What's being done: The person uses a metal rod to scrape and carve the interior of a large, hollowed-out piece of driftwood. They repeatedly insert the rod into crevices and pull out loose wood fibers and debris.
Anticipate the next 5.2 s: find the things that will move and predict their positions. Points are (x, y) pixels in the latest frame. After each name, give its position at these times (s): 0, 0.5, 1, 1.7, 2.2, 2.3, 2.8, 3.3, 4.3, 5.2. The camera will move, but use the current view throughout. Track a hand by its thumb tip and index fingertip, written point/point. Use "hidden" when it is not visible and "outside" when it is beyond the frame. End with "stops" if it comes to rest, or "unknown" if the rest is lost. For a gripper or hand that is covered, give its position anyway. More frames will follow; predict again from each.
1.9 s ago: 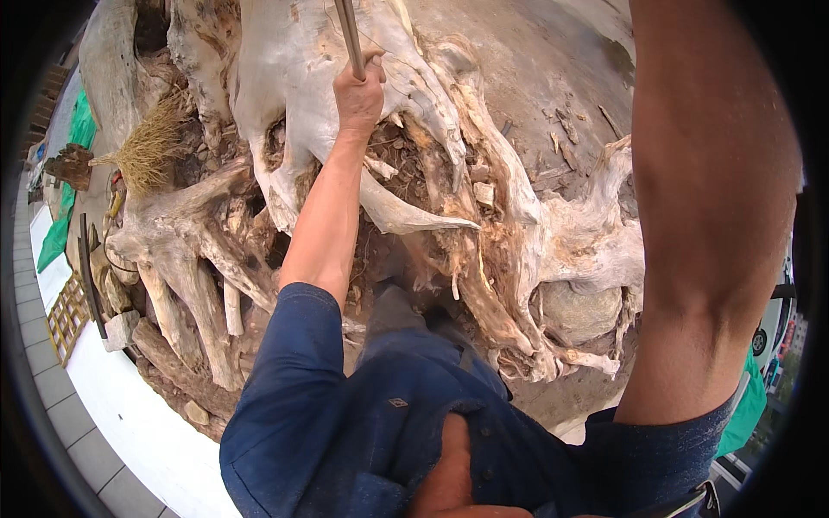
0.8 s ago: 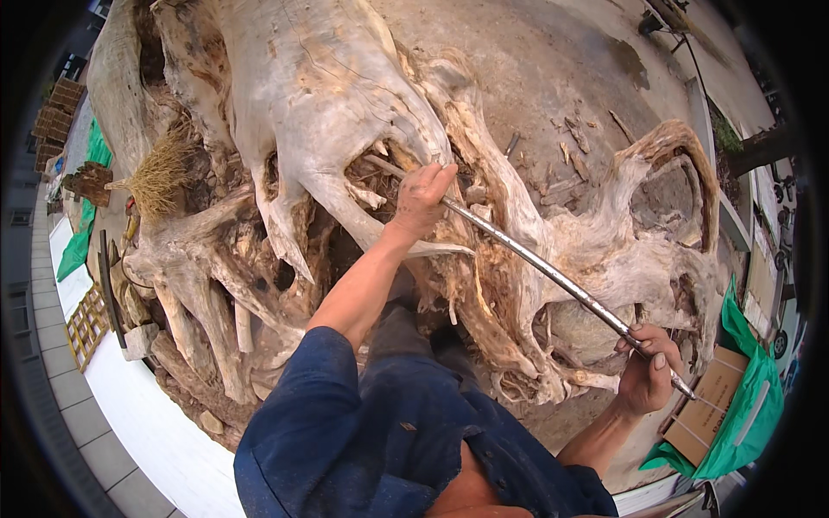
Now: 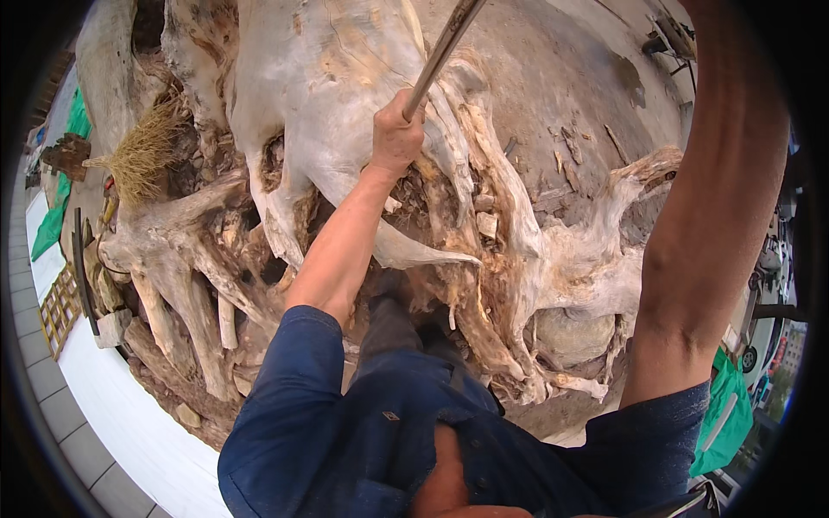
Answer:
long metal rod: (444, 45) (569, 292) (552, 285) (546, 290) (526, 285) (523, 289) (509, 295) (465, 305) (490, 290) (517, 252)
left hand: (420, 107)/(423, 100) (475, 251)/(491, 236) (453, 214)/(471, 197) (487, 245)/(499, 229) (476, 244)/(492, 230) (477, 248)/(493, 233) (484, 258)/(501, 244) (438, 258)/(456, 249) (444, 241)/(462, 226) (468, 216)/(493, 193)

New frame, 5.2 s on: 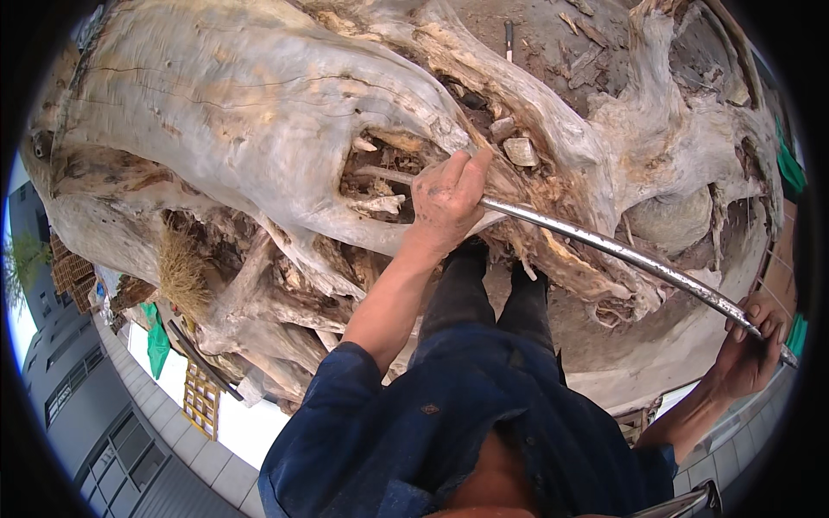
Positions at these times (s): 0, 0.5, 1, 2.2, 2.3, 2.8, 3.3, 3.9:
long metal rod: (551, 225) (548, 185) (560, 135) (536, 269) (540, 268) (544, 267) (527, 295) (544, 300)
left hand: (478, 183)/(490, 148) (457, 160)/(472, 128) (437, 152)/(446, 133) (454, 222)/(476, 193) (458, 220)/(480, 193) (479, 225)/(502, 200) (458, 229)/(481, 208) (470, 241)/(492, 219)

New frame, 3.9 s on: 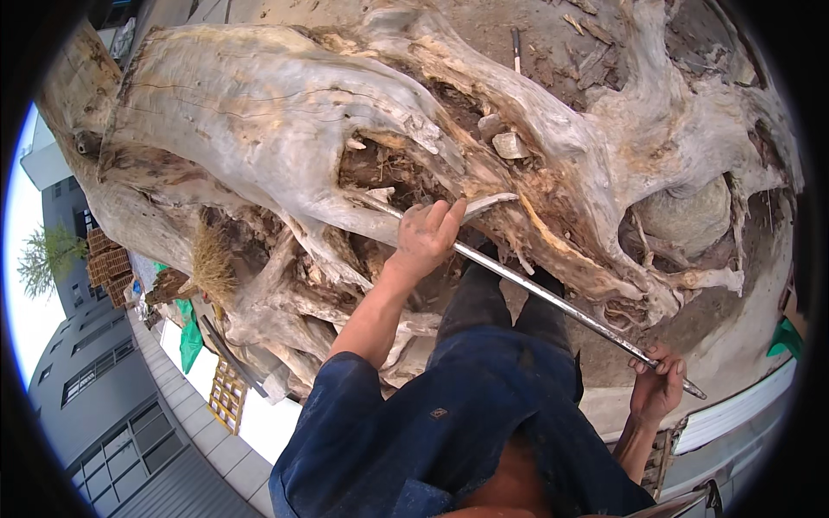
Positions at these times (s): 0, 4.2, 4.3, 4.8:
long metal rod: (512, 277) hidden (341, 102) (485, 133)
left hand: (447, 224)/(461, 201) (332, 194)/(301, 185) (332, 195)/(301, 185) (435, 150)/(429, 143)

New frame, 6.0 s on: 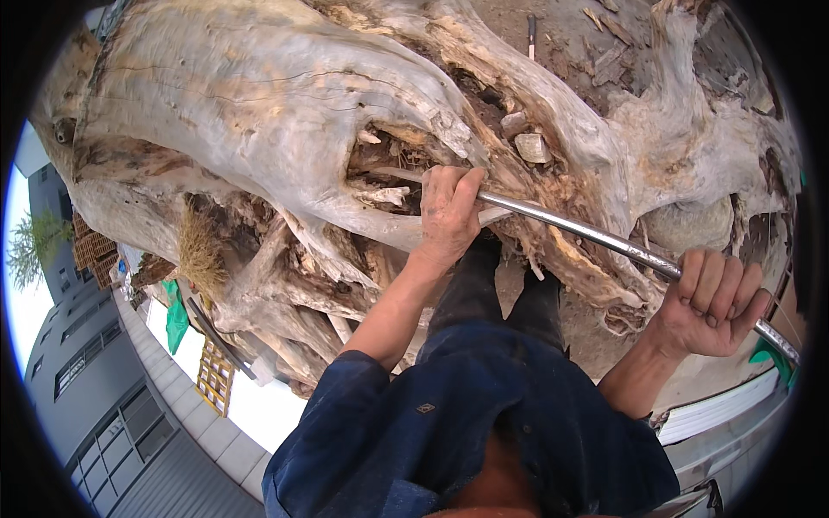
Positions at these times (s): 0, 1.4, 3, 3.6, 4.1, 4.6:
long metal rod: (551, 219) (455, 241) (398, 52) (467, 98) (510, 108) (536, 173)
left hand: (467, 196)/(481, 170) (326, 198)/(298, 205) (324, 195)/(293, 201) (322, 199)/(293, 205) (322, 198)/(292, 208) (376, 201)/(345, 173)
right hand: (769, 296)/(734, 313) (617, 477)/(622, 416) outside (514, 45)/(521, 85) (451, 95)/(457, 129) (702, 165)/(682, 204)

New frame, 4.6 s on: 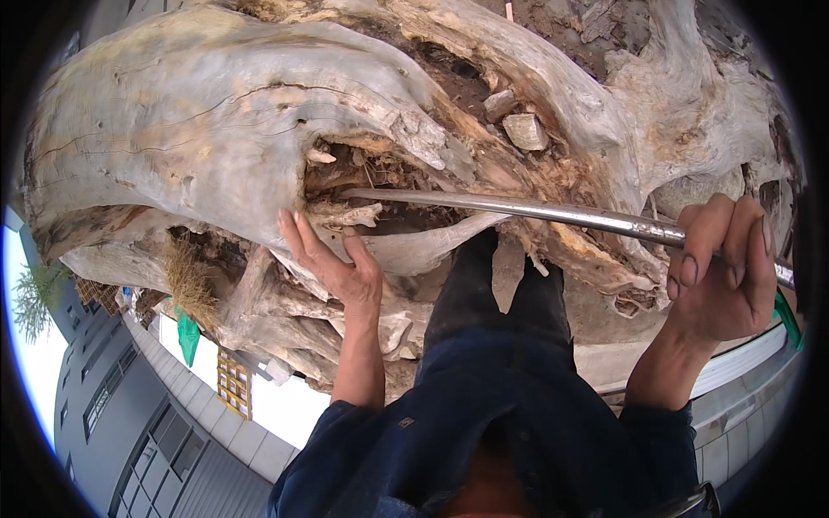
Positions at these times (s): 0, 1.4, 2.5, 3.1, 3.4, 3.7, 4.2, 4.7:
long metal rod: (538, 210) (530, 262) (538, 236) (556, 236) (535, 242) (560, 234) (592, 263) (617, 280)
left hand: (344, 231)/(298, 212) (463, 188)/(459, 182) (446, 185)/(450, 156) (448, 163)/(445, 155) (431, 181)/(430, 173) (385, 212)/(392, 183) (342, 208)/(346, 196) (338, 192)/(314, 175)
right hand: (766, 223)/(732, 271) (727, 356)/(692, 364) (762, 315)/(742, 325) (763, 296)/(735, 311) (728, 299)/(692, 310) (785, 338)/(759, 361) (758, 337)/(733, 358) (740, 347)/(718, 369)

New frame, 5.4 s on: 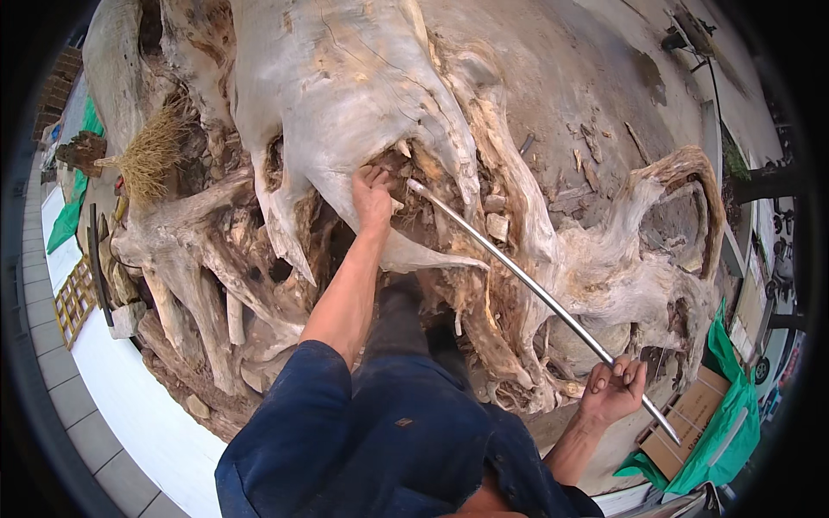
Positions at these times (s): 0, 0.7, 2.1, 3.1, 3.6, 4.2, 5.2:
long metal rod: (538, 290) (525, 386) (402, 382) (435, 351) (439, 308) (431, 296) (432, 312)
left hand: (384, 189)/(375, 165) (487, 358)/(495, 355) (427, 408)/(430, 404) (363, 407)/(366, 401) (381, 352)/(380, 343) (352, 331)/(353, 325) (425, 281)/(429, 289)
right hand: (647, 365)/(629, 379) (663, 415)/(636, 422) (454, 410)/(461, 405) (436, 360)/(436, 367) (435, 338)/(435, 340) (430, 317)/(429, 313) (435, 336)/(436, 323)

